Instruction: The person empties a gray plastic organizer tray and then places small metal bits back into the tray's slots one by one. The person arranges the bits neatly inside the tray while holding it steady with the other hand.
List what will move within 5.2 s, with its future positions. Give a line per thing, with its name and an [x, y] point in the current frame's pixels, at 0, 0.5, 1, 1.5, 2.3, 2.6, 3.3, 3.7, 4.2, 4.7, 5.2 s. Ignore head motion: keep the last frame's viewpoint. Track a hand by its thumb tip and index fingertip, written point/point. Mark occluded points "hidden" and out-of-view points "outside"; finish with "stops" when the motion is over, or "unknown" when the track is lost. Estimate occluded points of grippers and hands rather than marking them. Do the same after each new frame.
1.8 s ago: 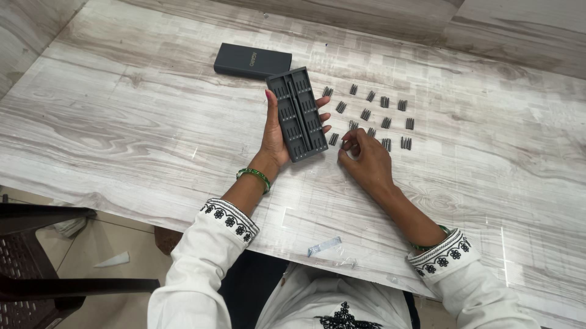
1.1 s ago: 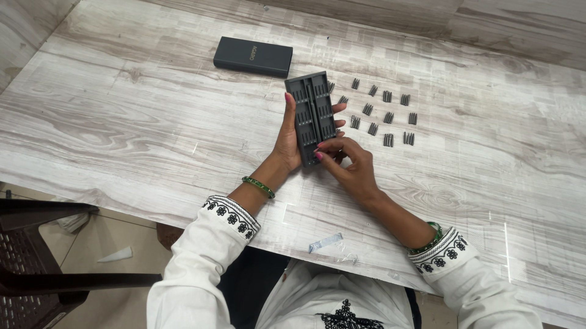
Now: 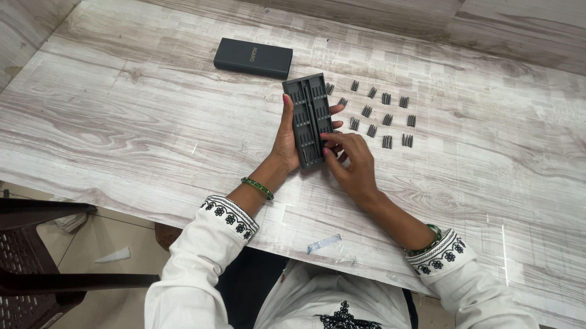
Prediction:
small metal screwdriver bit: hidden hidden hidden [335, 137] [340, 135] [319, 150] [310, 152] hidden hidden hidden hidden
small metal screwdriver bit: hidden hidden hidden hidden hidden hidden hidden hidden [334, 134] [338, 139] [317, 148]
right hand: [325, 151]/[324, 135] [335, 155]/[324, 145] [362, 129]/[365, 116] [334, 148]/[339, 132] [344, 139]/[347, 133] [323, 158]/[324, 149] [316, 164]/[313, 151] [330, 142]/[336, 126] [331, 144]/[339, 130] [336, 143]/[341, 138] [319, 155]/[320, 146]

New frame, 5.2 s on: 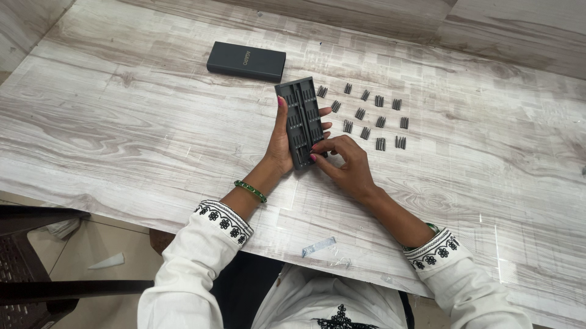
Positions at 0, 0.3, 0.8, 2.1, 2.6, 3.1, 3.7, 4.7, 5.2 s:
gray plastic organizer tray: [301, 122] [304, 123] [302, 123] [301, 122] [300, 122] [300, 122] [303, 123] [308, 122] [314, 121]
left hand: [276, 101]/[313, 99] [280, 102]/[318, 99] [279, 100]/[315, 98] [278, 101]/[313, 100] [275, 101]/[312, 98] [274, 101]/[312, 98] [279, 102]/[313, 99] [292, 100]/[317, 98] [298, 98]/[322, 99]
right hand: [313, 158]/[314, 149] [312, 160]/[312, 150] [324, 145]/[325, 134] [322, 148]/[320, 139] [321, 149]/[321, 140] [322, 152]/[319, 140] [321, 149]/[323, 137] [378, 109]/[376, 101] [373, 119]/[377, 110]

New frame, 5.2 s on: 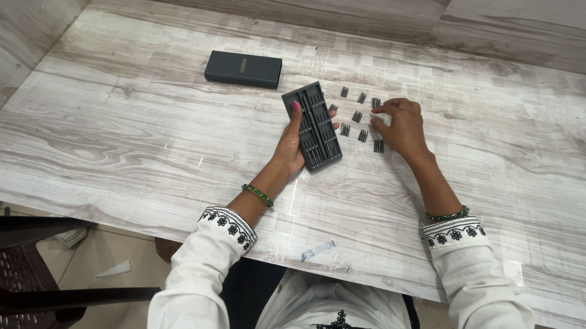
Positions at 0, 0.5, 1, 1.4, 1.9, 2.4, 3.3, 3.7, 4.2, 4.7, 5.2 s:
small metal screwdriver bit: hidden [361, 119] [365, 118] [334, 142] [331, 148] hidden hidden hidden hidden hidden hidden
small metal screwdriver bit: hidden hidden hidden hidden hidden hidden [362, 121] [354, 116] [337, 140] [334, 144] hidden
right hand: [371, 123]/[375, 114] [361, 128]/[367, 116] [364, 122]/[369, 116] [339, 146]/[339, 142] [337, 151]/[336, 145] [360, 118]/[361, 116] [362, 128]/[366, 120] [352, 120]/[356, 113] [342, 145]/[342, 140] [339, 146]/[339, 141] [367, 117]/[368, 115]

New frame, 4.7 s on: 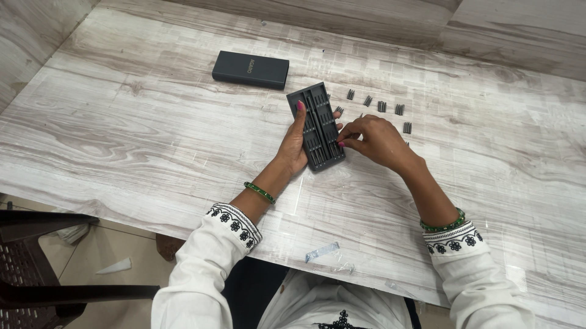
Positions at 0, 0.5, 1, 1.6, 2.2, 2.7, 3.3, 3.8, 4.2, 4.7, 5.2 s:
small metal screwdriver bit: [361, 125] [361, 125] [364, 113] [328, 133] [326, 133] hidden hidden hidden hidden hidden hidden
right hand: [342, 145]/[342, 141] [370, 117]/[372, 115] [366, 113]/[369, 113] [336, 136]/[330, 132] [329, 135]/[325, 107] [364, 114]/[366, 107] [360, 126]/[364, 116] [359, 126]/[359, 107] [358, 126]/[360, 114] [358, 127]/[366, 117] [359, 123]/[365, 116]

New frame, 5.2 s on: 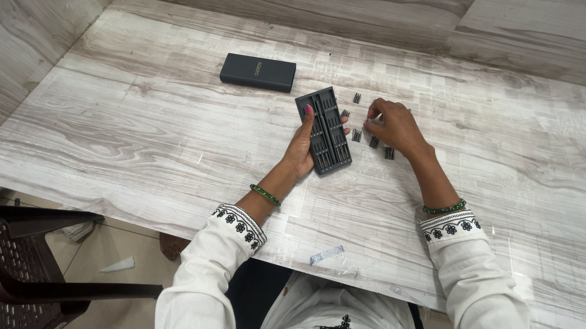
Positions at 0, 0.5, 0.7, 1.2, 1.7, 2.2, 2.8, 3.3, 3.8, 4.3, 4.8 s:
small metal screwdriver bit: [368, 119] [366, 111] [357, 117] [334, 132] [334, 130] hidden hidden hidden hidden hidden hidden
small metal screwdriver bit: hidden hidden hidden hidden hidden hidden hidden hidden [376, 106] [373, 109] [352, 116]
right hand: [365, 126]/[371, 119] [365, 115]/[370, 111] [360, 118]/[363, 116] [338, 134]/[338, 132] [337, 136]/[337, 125] [344, 141]/[345, 123] [373, 117]/[385, 100] [374, 114]/[382, 103] [373, 115]/[383, 106] [370, 118]/[376, 107] [358, 114]/[361, 112]

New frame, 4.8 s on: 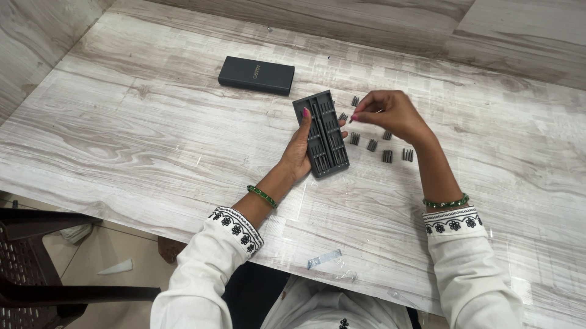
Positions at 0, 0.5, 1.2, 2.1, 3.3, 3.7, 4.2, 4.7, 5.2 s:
small metal screwdriver bit: [351, 120] [336, 135] [338, 132] hidden hidden hidden hidden hidden hidden
small metal screwdriver bit: hidden hidden hidden [372, 107] [341, 131] [337, 132] hidden hidden hidden
small metal screwdriver bit: hidden hidden hidden [370, 108] [370, 108] [370, 108] [370, 108] [370, 108] [376, 121]
right hand: [356, 118]/[359, 115] [342, 139]/[340, 133] [340, 139]/[345, 131] [370, 115]/[376, 103] [345, 134]/[345, 127] [344, 137]/[341, 131] [381, 109]/[371, 99] [370, 113]/[373, 106] [385, 102]/[382, 101]

